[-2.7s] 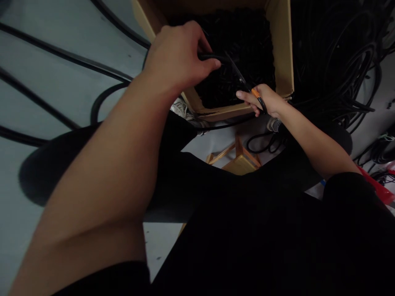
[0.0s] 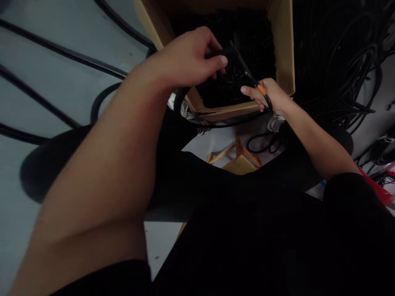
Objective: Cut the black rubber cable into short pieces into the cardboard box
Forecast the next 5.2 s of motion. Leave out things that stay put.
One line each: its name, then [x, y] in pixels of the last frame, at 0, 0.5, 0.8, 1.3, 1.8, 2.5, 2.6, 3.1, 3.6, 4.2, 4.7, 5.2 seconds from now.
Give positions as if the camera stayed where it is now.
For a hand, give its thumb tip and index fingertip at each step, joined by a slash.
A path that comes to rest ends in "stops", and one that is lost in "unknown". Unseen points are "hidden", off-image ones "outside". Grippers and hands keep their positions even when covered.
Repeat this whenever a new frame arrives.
black and orange scissors: [252, 78] [245, 83] [246, 83] [247, 80] [251, 84] [246, 79] [251, 77] [248, 77] [247, 79] [249, 81] stops
long black rubber cable: [217, 53] [222, 63] [227, 67] [222, 61] [219, 62] [223, 60] [221, 51] [225, 58] [228, 60] [230, 61] [232, 64] [227, 62]
left hand: [222, 63]/[224, 60] [229, 72]/[228, 61] [235, 75]/[231, 67] [230, 68]/[230, 62] [226, 69]/[227, 59] [229, 69]/[229, 63] [224, 62]/[222, 47] [231, 64]/[234, 58] [229, 62]/[230, 60] [232, 67]/[235, 67] [230, 71]/[234, 81] [224, 65]/[228, 77]
right hand: [228, 83]/[253, 95] [223, 89]/[240, 97] [217, 86]/[238, 92] [224, 79]/[246, 95] [226, 88]/[247, 96] [222, 82]/[242, 93] [225, 75]/[244, 90] [218, 76]/[243, 89] [219, 84]/[241, 92] [220, 85]/[241, 92] [226, 95]/[245, 96] [230, 95]/[253, 96]

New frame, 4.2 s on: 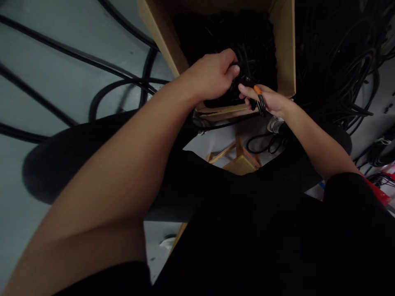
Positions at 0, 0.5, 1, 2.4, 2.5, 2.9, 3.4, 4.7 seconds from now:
long black rubber cable: [233, 63] [235, 66] [230, 64] [229, 63] [228, 63] [234, 66] [232, 65] [237, 83]
left hand: [235, 69]/[238, 69] [234, 73]/[236, 82] [227, 67]/[231, 78] [232, 70]/[237, 66] [232, 69]/[238, 65] [234, 72]/[239, 76] [228, 70]/[231, 79] [234, 86]/[232, 96]
right hand: [224, 86]/[243, 94] [229, 96]/[247, 97] [232, 96]/[255, 97] [232, 81]/[248, 96] [231, 79]/[248, 94] [229, 84]/[247, 94] [226, 84]/[250, 96] [236, 105]/[257, 101]

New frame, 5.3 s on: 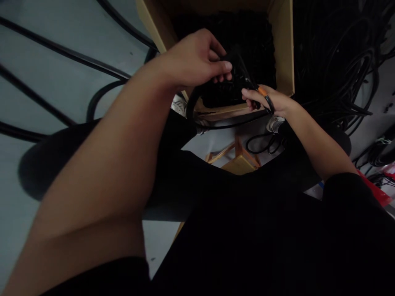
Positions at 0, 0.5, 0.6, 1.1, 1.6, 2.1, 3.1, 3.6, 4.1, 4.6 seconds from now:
black and orange scissors: [252, 84] [248, 84] [248, 83] [248, 72] [250, 77] [250, 78] [250, 80] [249, 81] [250, 79] [251, 82]
long black rubber cable: [225, 58] [229, 67] [228, 65] [223, 57] [222, 54] [220, 55] [221, 56] [225, 62] [223, 59] [228, 63]
left hand: [227, 68]/[228, 68] [231, 75]/[231, 68] [230, 74]/[232, 66] [230, 66]/[225, 55] [231, 64]/[228, 60] [228, 63]/[229, 64] [229, 65]/[228, 61] [235, 69]/[230, 66] [231, 65]/[232, 64] [229, 68]/[236, 73]
right hand: [230, 85]/[245, 99] [225, 91]/[246, 101] [223, 90]/[244, 98] [223, 72]/[248, 91] [226, 84]/[251, 94] [225, 87]/[249, 94] [223, 84]/[242, 94] [223, 79]/[241, 94] [225, 86]/[250, 94] [226, 87]/[246, 94]

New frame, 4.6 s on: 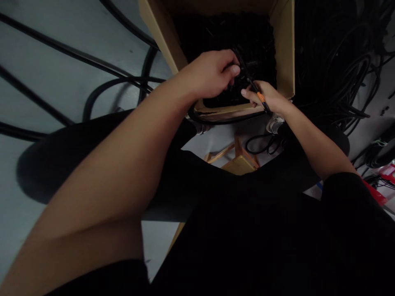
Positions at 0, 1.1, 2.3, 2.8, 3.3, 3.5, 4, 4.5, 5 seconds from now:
long black rubber cable: [230, 64] [227, 58] [226, 57] [232, 65] [222, 55] [221, 54] [225, 55] [225, 59] [228, 66]
left hand: [232, 70]/[239, 75] [235, 68]/[232, 58] [231, 68]/[234, 70] [231, 72]/[228, 79] [225, 64]/[226, 73] [227, 62]/[228, 70] [229, 63]/[230, 61] [230, 65]/[234, 63] [238, 72]/[239, 67]
right hand: [228, 87]/[247, 95] [232, 73]/[247, 96] [227, 82]/[249, 93] [228, 88]/[249, 97] [232, 94]/[253, 97] [231, 87]/[246, 96] [231, 77]/[247, 96] [232, 75]/[248, 91] [229, 84]/[246, 99]

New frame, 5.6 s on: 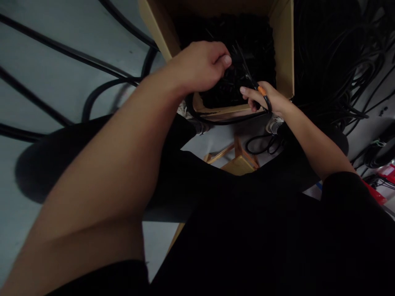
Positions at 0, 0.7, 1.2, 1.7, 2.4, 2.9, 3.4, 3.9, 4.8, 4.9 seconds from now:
black and orange scissors: [252, 80] [252, 85] [253, 84] [259, 84] [258, 71] [258, 64] [261, 55] [256, 73] [251, 78] [251, 78]
long black rubber cable: [225, 56] [230, 63] [232, 72] [222, 54] [208, 35] [206, 24] [197, 6] [219, 42] [230, 59] [228, 57]
left hand: [228, 62]/[231, 71] [226, 64]/[229, 78] [226, 74]/[228, 87] [225, 61]/[225, 73] [215, 44]/[208, 52] [210, 32]/[216, 41] [203, 12]/[210, 27] [227, 59]/[217, 59] [231, 68]/[226, 78] [229, 66]/[228, 76]
right hand: [226, 83]/[246, 99] [231, 92]/[250, 98] [238, 97]/[252, 96] [250, 96]/[259, 93] [248, 87]/[260, 78] [247, 81]/[260, 69] [245, 68]/[256, 53] [240, 84]/[252, 74] [230, 84]/[252, 83] [230, 82]/[252, 83]

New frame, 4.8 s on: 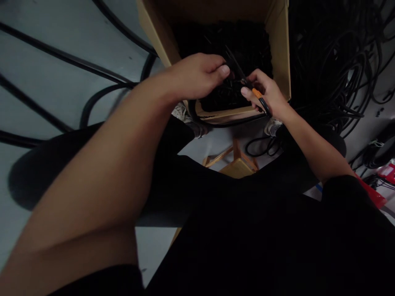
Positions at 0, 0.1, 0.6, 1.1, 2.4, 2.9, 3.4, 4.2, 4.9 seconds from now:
long black rubber cable: [225, 64] [223, 62] [217, 65] [211, 56] [221, 67] stops
left hand: [226, 73]/[222, 83] [225, 71]/[224, 81] [229, 73]/[227, 70] [221, 63]/[223, 61] [229, 76]/[222, 68] [228, 76]/[225, 69] [228, 76]/[228, 70] [228, 74]/[224, 67] [229, 74]/[226, 68]
right hand: [226, 88]/[248, 87] [225, 87]/[248, 87] [230, 75]/[246, 87] [226, 81]/[246, 87] [225, 86]/[241, 85] [225, 85]/[241, 86] [224, 82]/[240, 91] [224, 84]/[243, 94] [226, 86]/[242, 92]

